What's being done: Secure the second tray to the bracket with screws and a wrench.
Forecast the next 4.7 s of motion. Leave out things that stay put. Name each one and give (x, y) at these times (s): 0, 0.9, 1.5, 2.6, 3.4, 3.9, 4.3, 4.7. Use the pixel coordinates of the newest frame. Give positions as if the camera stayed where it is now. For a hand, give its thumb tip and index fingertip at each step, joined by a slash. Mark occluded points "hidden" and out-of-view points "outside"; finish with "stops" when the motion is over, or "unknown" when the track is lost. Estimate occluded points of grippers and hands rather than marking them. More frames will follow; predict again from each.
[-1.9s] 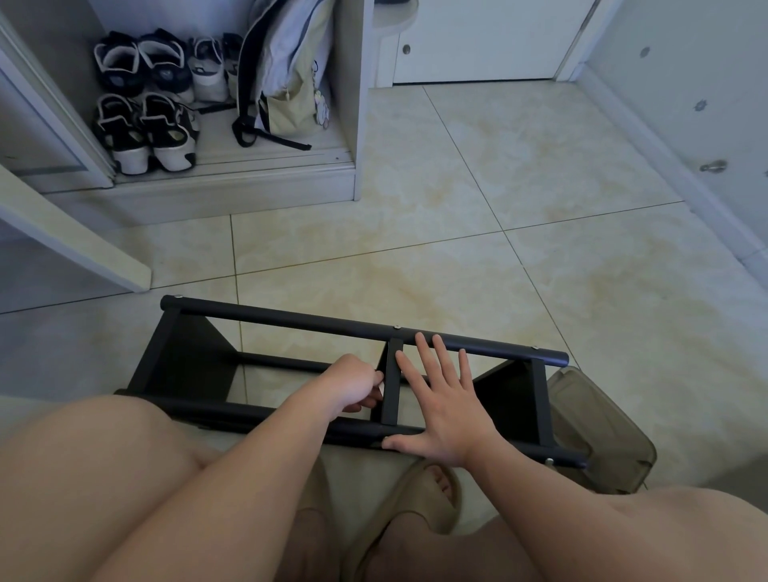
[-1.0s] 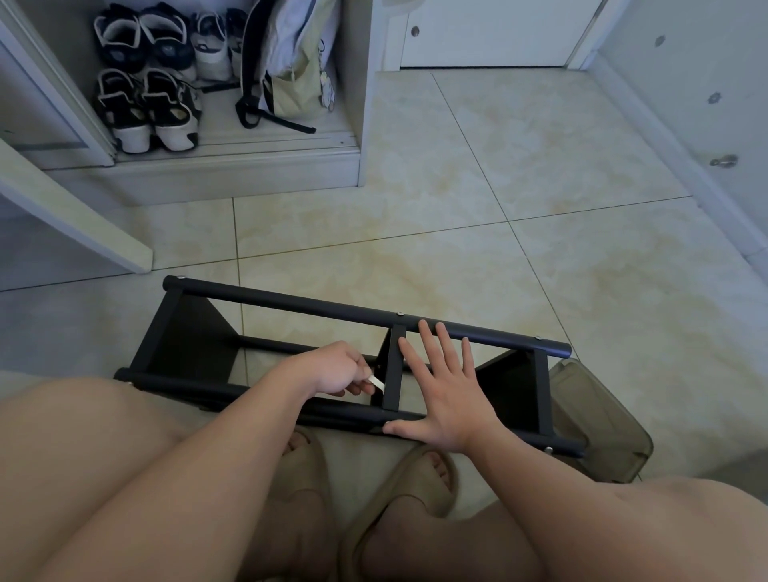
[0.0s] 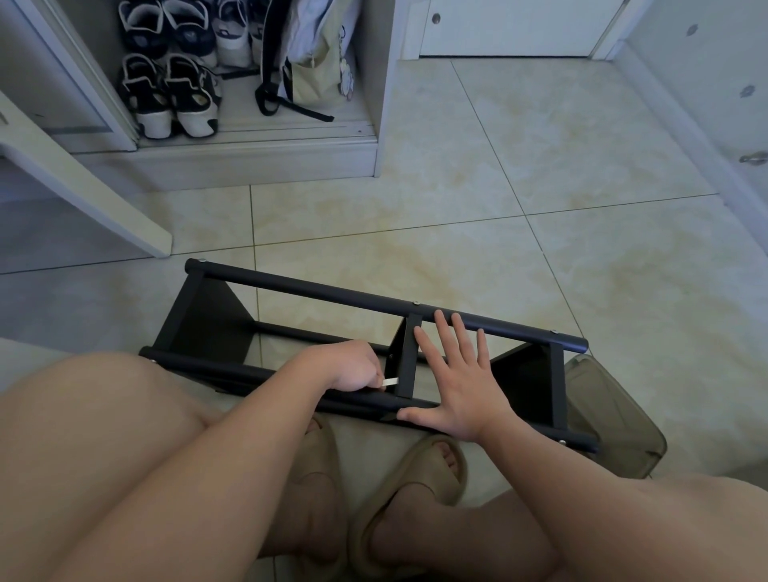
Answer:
black three-tier shelf: (389, 361) (374, 284) (371, 265) (410, 272) (364, 262) (356, 262) (358, 259) (398, 220)
small silver wrench: (389, 383) (366, 268) (408, 233) hidden hidden hidden hidden hidden
left hand: (375, 381)/(374, 392) (345, 270)/(350, 272) (382, 232)/(388, 245) (577, 401)/(576, 400) (487, 301)/(483, 307) (457, 276)/(472, 270) (458, 263)/(470, 262) (507, 198)/(514, 184)
right hand: (396, 408)/(418, 325) (384, 297)/(395, 233) (481, 266)/(488, 225) (600, 417)/(597, 412) (593, 312)/(590, 296) (528, 286)/(532, 273) (544, 277)/(542, 267) (623, 170)/(646, 143)

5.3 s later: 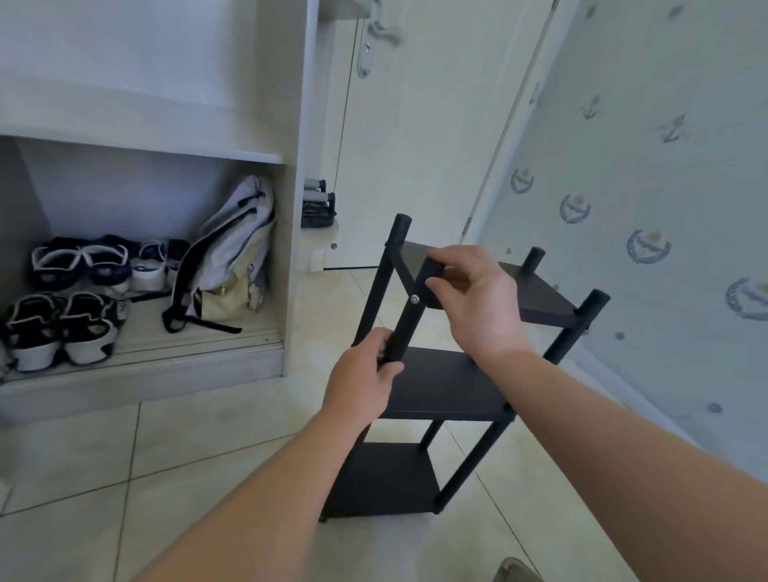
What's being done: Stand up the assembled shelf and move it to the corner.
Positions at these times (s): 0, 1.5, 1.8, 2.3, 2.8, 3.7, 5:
black three-tier shelf: (438, 378) (438, 378) (438, 378) (438, 378) (438, 378) (438, 378) (504, 276)
left hand: (400, 361)/(400, 342) (376, 485)/(352, 424) (352, 540)/(332, 464) (260, 545)/(244, 502) (251, 463)/(227, 413) (421, 237)/(379, 248) (504, 152)/(483, 167)
right hand: (437, 283)/(428, 260) (456, 457)/(475, 384) (411, 534)/(438, 448) (305, 538)/(320, 483) (330, 436)/(343, 382) (544, 262)/(557, 257) (595, 186)/(598, 195)

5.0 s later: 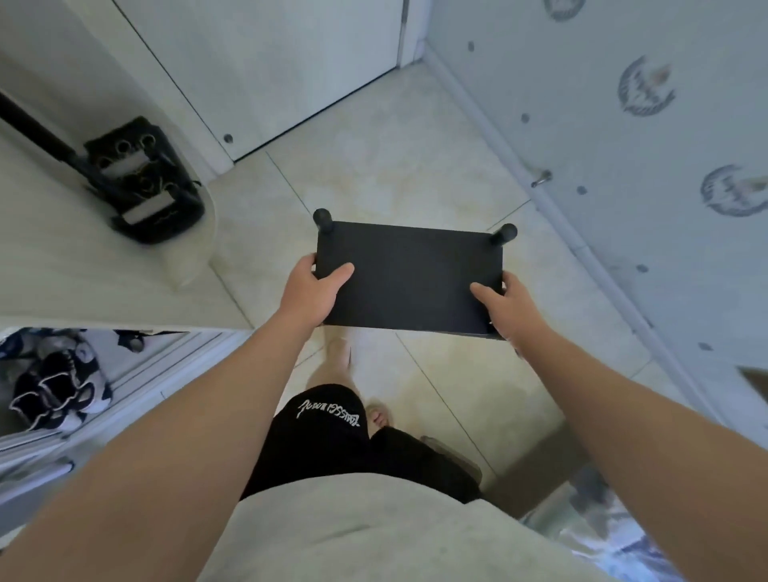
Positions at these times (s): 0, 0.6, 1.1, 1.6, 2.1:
black three-tier shelf: (409, 278) (465, 143) (507, 118) (521, 122) (531, 110)
left hand: (348, 261)/(332, 257) (444, 27)/(429, 34) outside (542, 6)/(536, 6) outside
right hand: (474, 283)/(484, 276) (550, 93)/(558, 104) (601, 60)/(606, 78) (597, 68)/(600, 83) (600, 57)/(602, 78)

